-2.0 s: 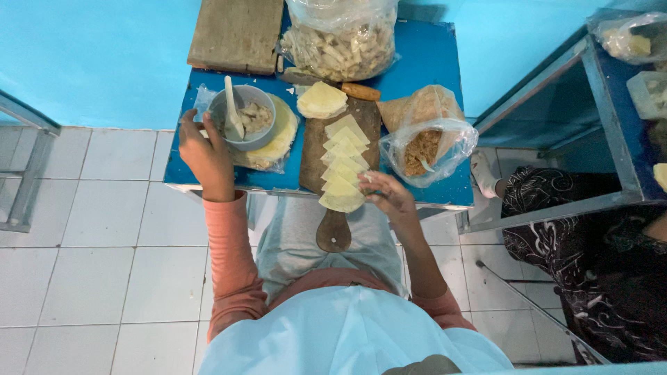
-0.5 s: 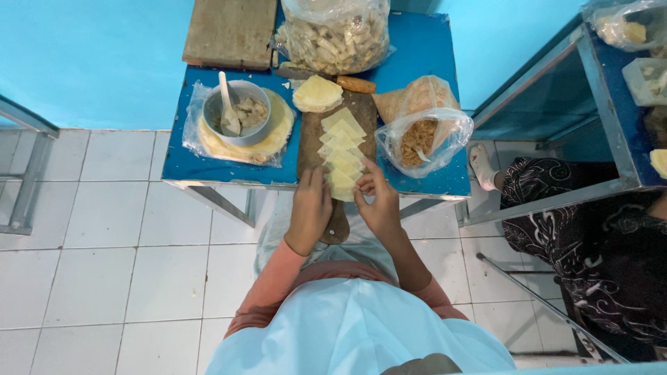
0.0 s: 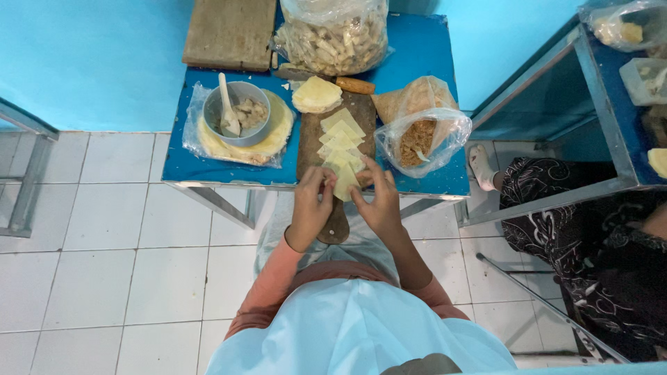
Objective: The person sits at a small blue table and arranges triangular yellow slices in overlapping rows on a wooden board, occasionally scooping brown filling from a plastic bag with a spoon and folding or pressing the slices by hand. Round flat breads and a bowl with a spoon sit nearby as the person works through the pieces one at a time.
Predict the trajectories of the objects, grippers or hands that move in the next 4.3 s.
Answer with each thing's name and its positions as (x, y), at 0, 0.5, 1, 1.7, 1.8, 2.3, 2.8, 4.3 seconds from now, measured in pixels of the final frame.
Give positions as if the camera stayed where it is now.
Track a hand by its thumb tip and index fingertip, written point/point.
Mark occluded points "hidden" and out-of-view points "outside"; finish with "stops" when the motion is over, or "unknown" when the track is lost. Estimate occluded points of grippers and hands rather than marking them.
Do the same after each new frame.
left hand: (330, 182)/(332, 178) (330, 188)/(328, 182) (338, 194)/(339, 182) stops
right hand: (351, 189)/(363, 158) (365, 184)/(349, 163) (370, 193)/(342, 169) (370, 181)/(338, 168) (368, 178)/(339, 165) (366, 178)/(336, 160) (365, 173)/(341, 155) (360, 164)/(345, 144)

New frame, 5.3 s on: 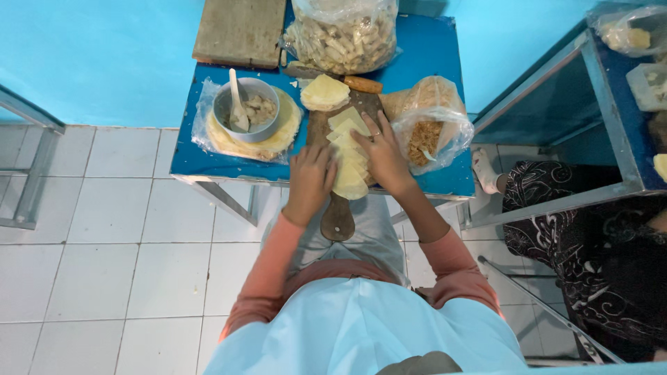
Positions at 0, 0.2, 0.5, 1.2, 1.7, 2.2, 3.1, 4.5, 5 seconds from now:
left hand: (338, 163)/(334, 150) (344, 144)/(344, 136) stops
right hand: (374, 156)/(353, 134) (364, 147)/(358, 133) (368, 151)/(344, 132) (369, 140)/(353, 120) (372, 139)/(356, 119) (377, 142)/(354, 123) (372, 141)/(353, 122) (373, 127)/(356, 101) (375, 134)/(355, 103)

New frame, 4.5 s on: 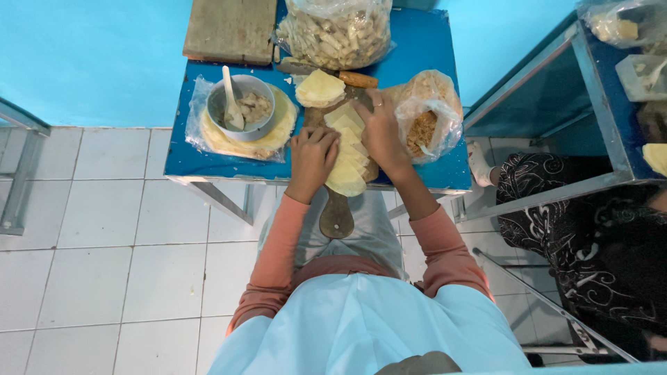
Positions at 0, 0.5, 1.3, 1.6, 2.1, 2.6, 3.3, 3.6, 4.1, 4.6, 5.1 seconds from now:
left hand: (338, 140)/(340, 134) (339, 141)/(341, 133) (337, 141)/(340, 132) (338, 140)/(341, 132) (338, 141)/(341, 132) (337, 142)/(341, 133) (338, 142)/(341, 133) (337, 142)/(340, 133) (335, 142)/(340, 132) (333, 141)/(338, 129) (329, 151)/(334, 131)
right hand: (368, 123)/(350, 97) (370, 130)/(350, 98) (370, 152)/(353, 144) (369, 146)/(348, 136) (373, 153)/(352, 145) (366, 121)/(346, 94) (363, 116)/(349, 103) (367, 136)/(349, 100) (364, 133)/(347, 95) (361, 133)/(346, 97) (422, 162)/(444, 130)

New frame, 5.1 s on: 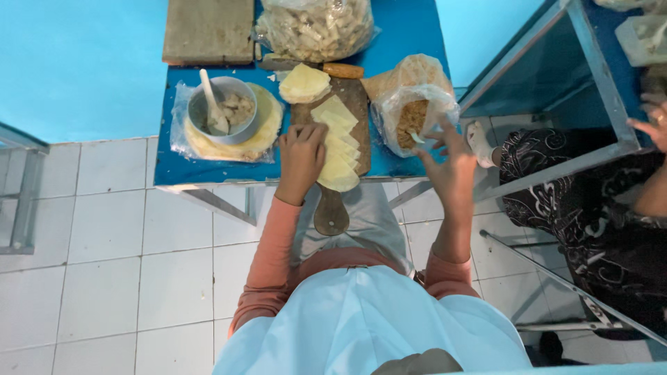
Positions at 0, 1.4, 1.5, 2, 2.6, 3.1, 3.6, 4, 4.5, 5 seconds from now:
small translucent plastic spoon: (418, 138) (425, 115) (432, 114) (436, 117) (423, 126) (422, 126) (442, 132) (377, 163) (351, 174) (367, 161)
left hand: (322, 145)/(326, 125) (328, 157)/(325, 148) (331, 159)/(329, 149) (331, 161)/(328, 152) (332, 184)/(318, 172) (329, 182)/(320, 179) (323, 182)/(312, 171) (323, 181)/(313, 171) (320, 175)/(317, 170) (322, 178)/(319, 165)
right hand: (417, 149)/(437, 114) (442, 124)/(459, 103) (450, 126)/(474, 106) (454, 131)/(471, 115) (446, 126)/(462, 110) (441, 128)/(457, 110) (475, 139)/(498, 123) (410, 161)/(425, 137) (378, 177)/(384, 171) (398, 163)/(412, 148)

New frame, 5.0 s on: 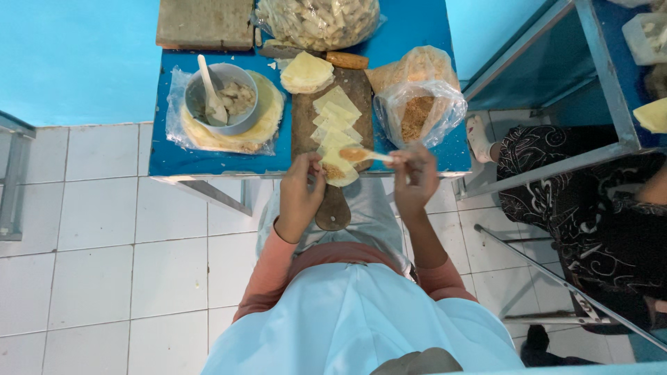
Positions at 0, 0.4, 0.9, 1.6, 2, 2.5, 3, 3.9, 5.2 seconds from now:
small translucent plastic spoon: (367, 154) (441, 121) (429, 122) stops
triangular yellow wrapper slice: (340, 173) (341, 173) (338, 175) (333, 169) (334, 174) (334, 171) (336, 164) (335, 165) (352, 146)
left hand: (321, 171)/(319, 158) (324, 172)/(325, 159) (326, 175)/(328, 161) (329, 177)/(330, 157) (326, 177)/(328, 154) (326, 177)/(329, 157) (328, 170)/(330, 148) (328, 160)/(328, 157) (320, 150)/(317, 145)
right hand: (399, 157)/(414, 143) (473, 129)/(481, 111) (347, 180)/(369, 154) (337, 179)/(344, 157) (342, 189)/(337, 164) (341, 181)/(342, 157) (343, 169)/(343, 142) (340, 161)/(337, 133) (345, 139)/(357, 114)

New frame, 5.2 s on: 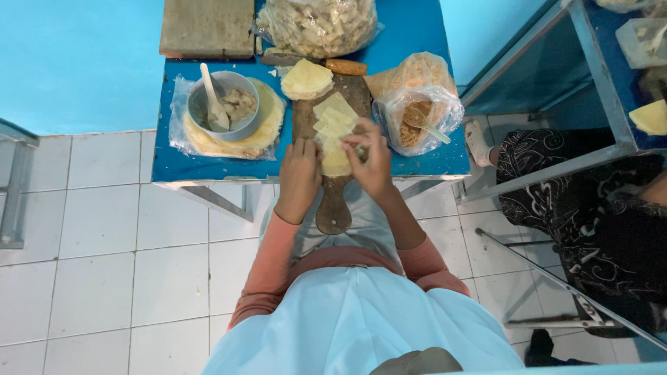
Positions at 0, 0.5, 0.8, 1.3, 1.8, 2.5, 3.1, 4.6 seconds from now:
small translucent plastic spoon: (427, 127) (427, 127) (427, 127) (427, 126) (426, 126) (422, 124) (415, 140) (425, 136)
left hand: (320, 155)/(318, 150) (341, 156)/(327, 139) (313, 154)/(310, 147) (307, 163)/(308, 158) (325, 164)/(309, 153) (327, 168)/(316, 159) (323, 166)/(319, 154) (328, 167)/(329, 157)
right hand: (345, 144)/(356, 119) (354, 155)/(360, 122) (351, 147)/(349, 103) (384, 50)/outside (427, 141)/(442, 111) (433, 129)/(446, 110) (443, 142)/(461, 125) (394, 150)/(405, 139)

